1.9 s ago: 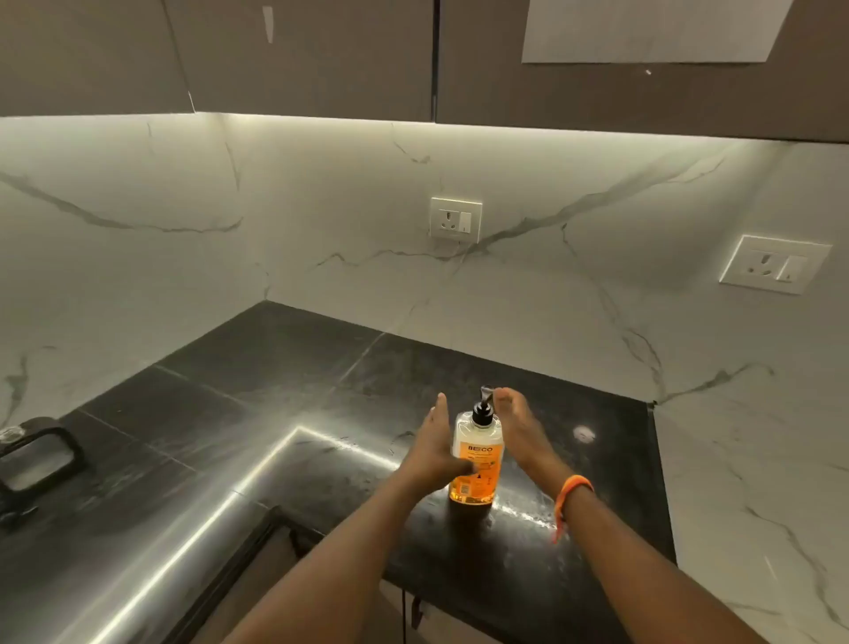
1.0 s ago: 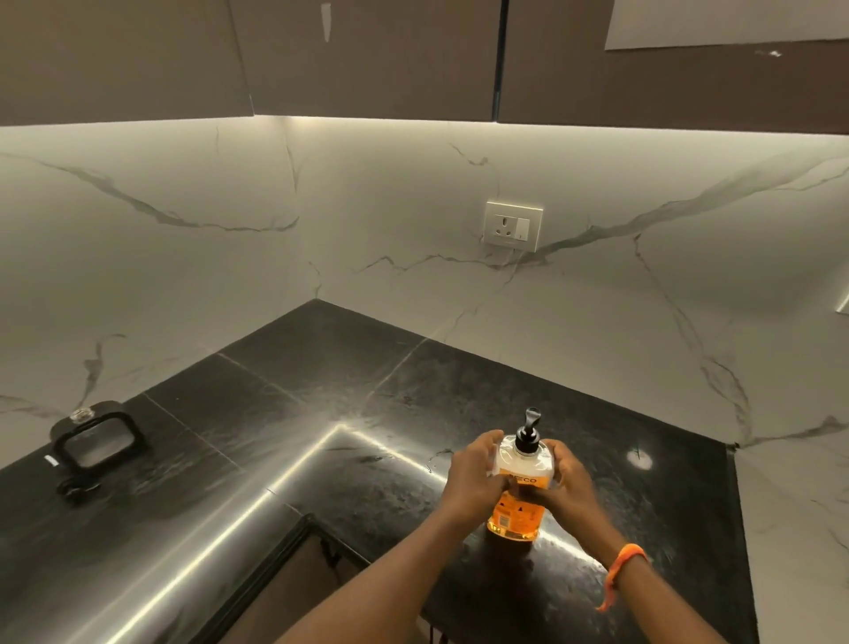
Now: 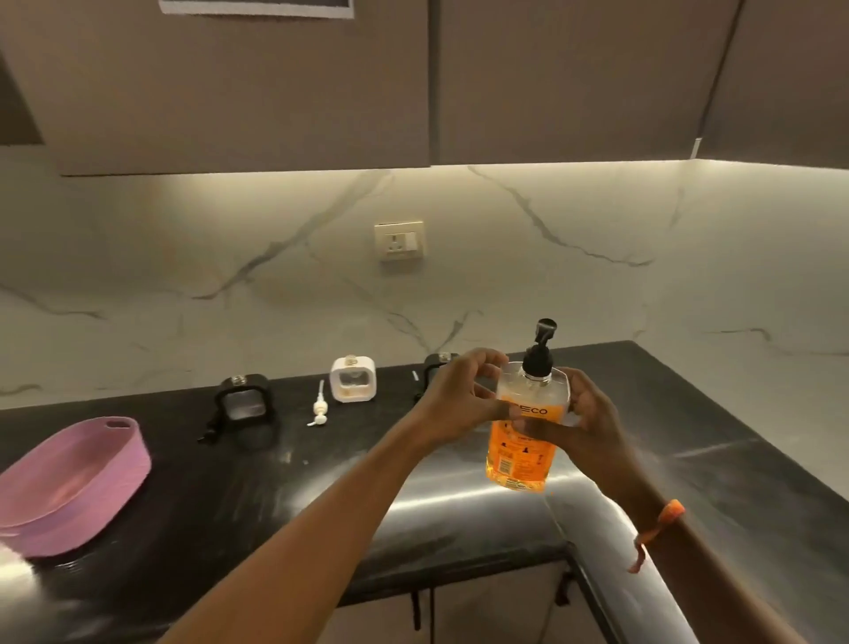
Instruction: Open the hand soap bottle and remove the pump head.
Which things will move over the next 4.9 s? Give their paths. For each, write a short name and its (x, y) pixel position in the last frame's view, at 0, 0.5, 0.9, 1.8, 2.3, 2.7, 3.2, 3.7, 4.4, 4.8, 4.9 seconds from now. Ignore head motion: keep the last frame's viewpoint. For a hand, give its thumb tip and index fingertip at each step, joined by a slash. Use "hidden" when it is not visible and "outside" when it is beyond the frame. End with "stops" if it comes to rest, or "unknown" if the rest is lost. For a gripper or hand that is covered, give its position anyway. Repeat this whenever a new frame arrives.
orange hand soap bottle: (527, 430) (387, 432) (390, 445) (394, 451) stops
black pump head with long tube: (540, 351) (404, 374) (403, 399) (404, 412) (403, 407) (405, 412) (401, 409) stops
left hand: (514, 409)/(500, 363) (386, 420)/(384, 381) (390, 443)/(386, 402) (401, 435)/(398, 397) (407, 419)/(412, 407) (420, 445)/(404, 409) (400, 459)/(398, 413) stops
right hand: (514, 425)/(532, 374) (386, 430)/(406, 391) (387, 449)/(404, 412) (393, 464)/(406, 419) (394, 462)/(407, 427) (392, 462)/(407, 424) (385, 429)/(400, 408) (392, 428)/(407, 408) (397, 423)/(401, 405) stops

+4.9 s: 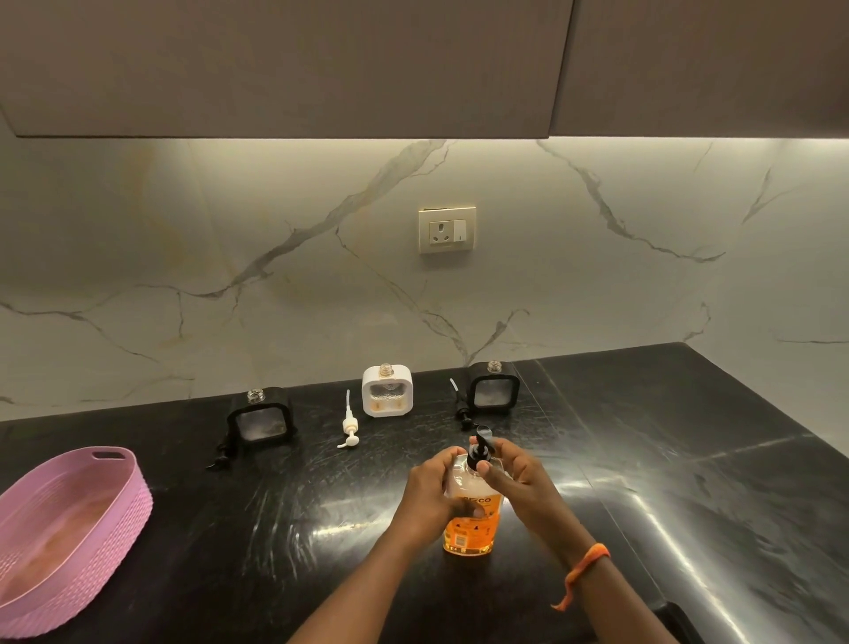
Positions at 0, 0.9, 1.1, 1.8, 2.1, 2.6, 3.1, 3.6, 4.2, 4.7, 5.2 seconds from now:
black pump head with long tube: (479, 451) (480, 446) (479, 446) (480, 445) (485, 424) (516, 375) (538, 357) (531, 365) (578, 359) (583, 432) (573, 506)
right hand: (476, 468)/(472, 446) (472, 469)/(475, 439) (464, 470)/(479, 444) (476, 462)/(475, 447) (483, 437)/(481, 419) (509, 389)/(516, 366) (528, 369)/(535, 351) (525, 377)/(533, 358) (573, 368)/(582, 351) (577, 455)/(583, 433) (584, 543)/(569, 517)

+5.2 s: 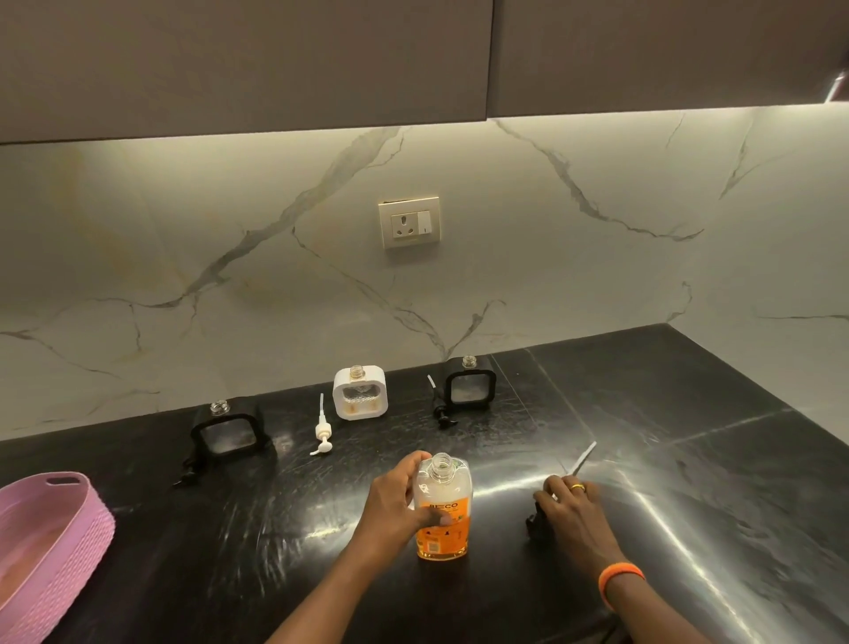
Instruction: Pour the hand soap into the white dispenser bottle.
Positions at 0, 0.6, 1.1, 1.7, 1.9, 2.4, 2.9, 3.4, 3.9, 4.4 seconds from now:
left hand: (450, 522)/(437, 462) (450, 525)/(435, 461) (454, 532)/(419, 446) (363, 423)/(338, 397) (353, 416)/(331, 376) (350, 399)/(349, 378) (351, 400)/(347, 379) (358, 409)/(346, 386) (358, 412)/(347, 390) (362, 396)/(348, 373)
right hand: (562, 541)/(545, 515) (552, 529)/(526, 481) (429, 529)/(447, 471) (429, 528)/(446, 472) (431, 530)/(444, 471) (433, 521)/(441, 473) (430, 519)/(443, 472) (431, 517)/(443, 469) (432, 520)/(445, 472) (427, 523)/(444, 471)

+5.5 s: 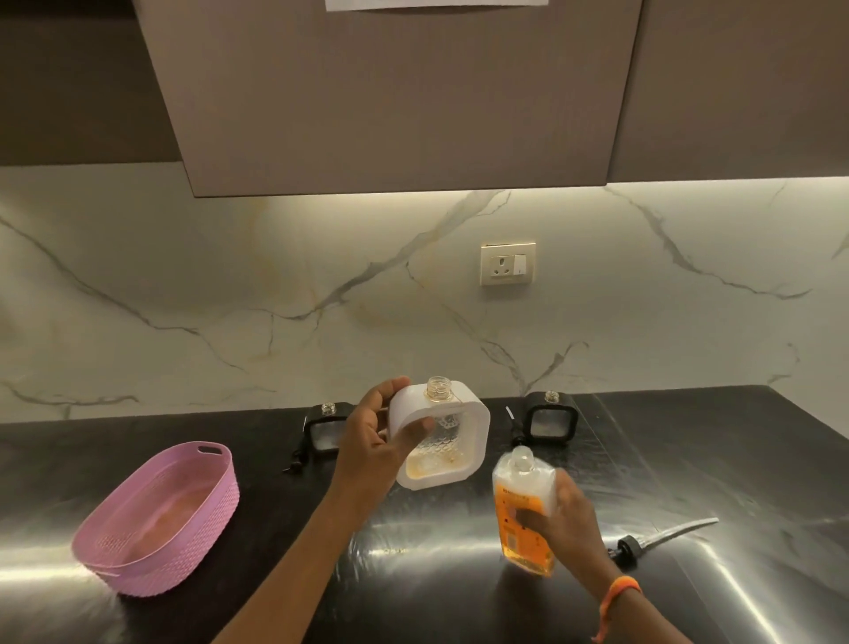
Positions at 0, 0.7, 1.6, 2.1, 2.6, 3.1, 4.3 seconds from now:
orange hand soap bottle: (525, 514) (553, 375) (544, 355) (543, 349) (541, 346) (540, 343) (534, 338)
white square dispenser bottle: (439, 433) (471, 431) (476, 420) (476, 417) (476, 419) (475, 416) (469, 413)
left hand: (431, 422)/(409, 381) (468, 423)/(445, 383) (479, 405)/(443, 362) (481, 399)/(446, 363) (480, 399)/(444, 362) (479, 396)/(444, 361) (474, 393)/(439, 359)
right hand: (515, 511)/(536, 482) (531, 394)/(552, 343) (536, 380)/(539, 322) (543, 376)/(536, 320) (547, 371)/(535, 318) (549, 364)/(531, 314) (543, 359)/(524, 312)

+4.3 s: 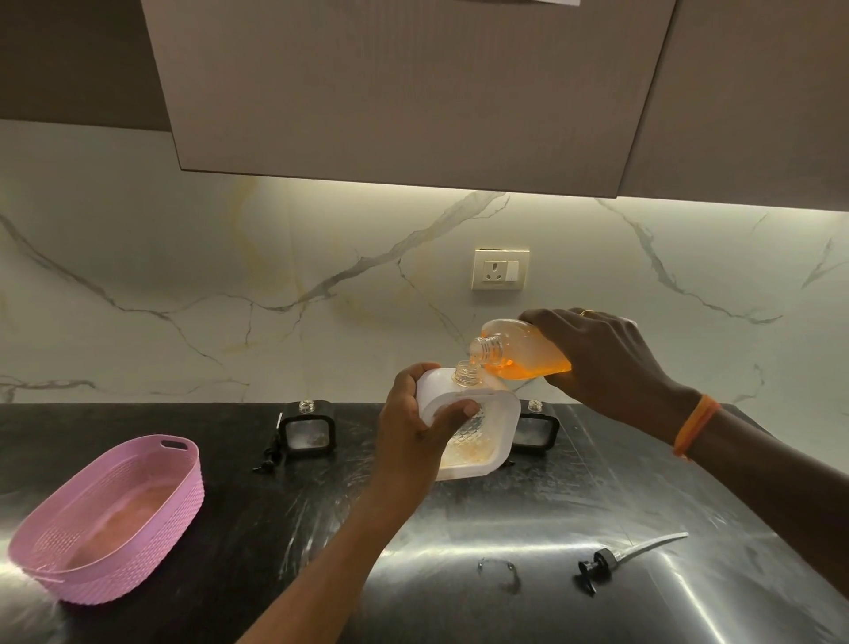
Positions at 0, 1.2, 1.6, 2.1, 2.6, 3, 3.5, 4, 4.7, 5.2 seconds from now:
orange hand soap bottle: (536, 348) (545, 345) (544, 345) (545, 345) (546, 344) (546, 341) (547, 343) (552, 343) stops
right hand: (544, 370)/(528, 321) (549, 368)/(536, 316) (551, 368)/(536, 317) (553, 366)/(538, 316) (555, 367)/(541, 315) (552, 366)/(539, 312) (553, 365)/(541, 314) (559, 365)/(546, 314) stops

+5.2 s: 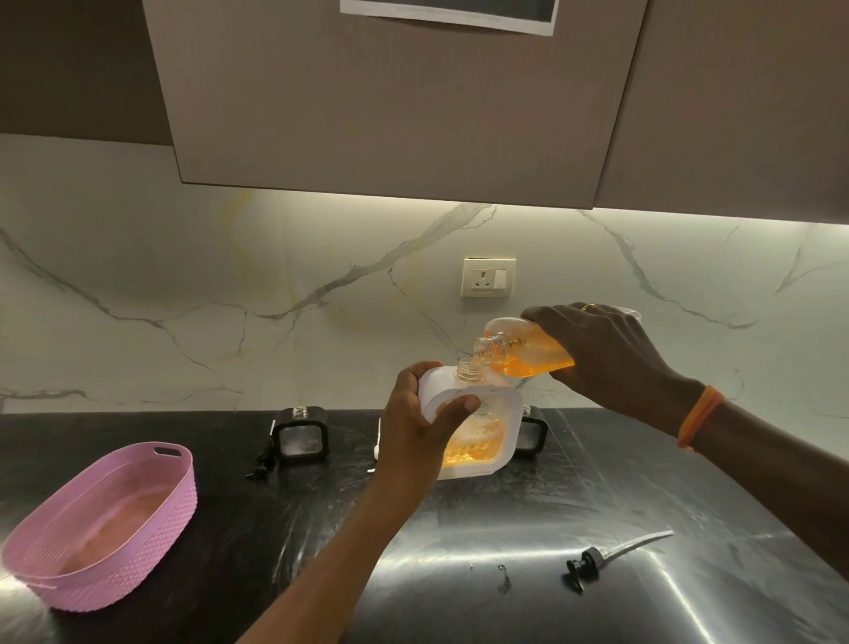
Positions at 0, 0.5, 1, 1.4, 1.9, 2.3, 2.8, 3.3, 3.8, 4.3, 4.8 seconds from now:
orange hand soap bottle: (539, 344) (538, 342) (539, 342) (540, 342) (538, 340) (537, 339) (536, 337) (534, 337) (535, 335) (535, 339) (544, 364)
right hand: (545, 367)/(532, 317) (546, 366)/(531, 315) (546, 365)/(533, 315) (548, 364)/(534, 313) (546, 362)/(531, 313) (544, 362)/(531, 311) (543, 359)/(528, 310) (542, 359)/(526, 309) (542, 359)/(529, 309) (541, 365)/(527, 313) (524, 384)/(537, 327)

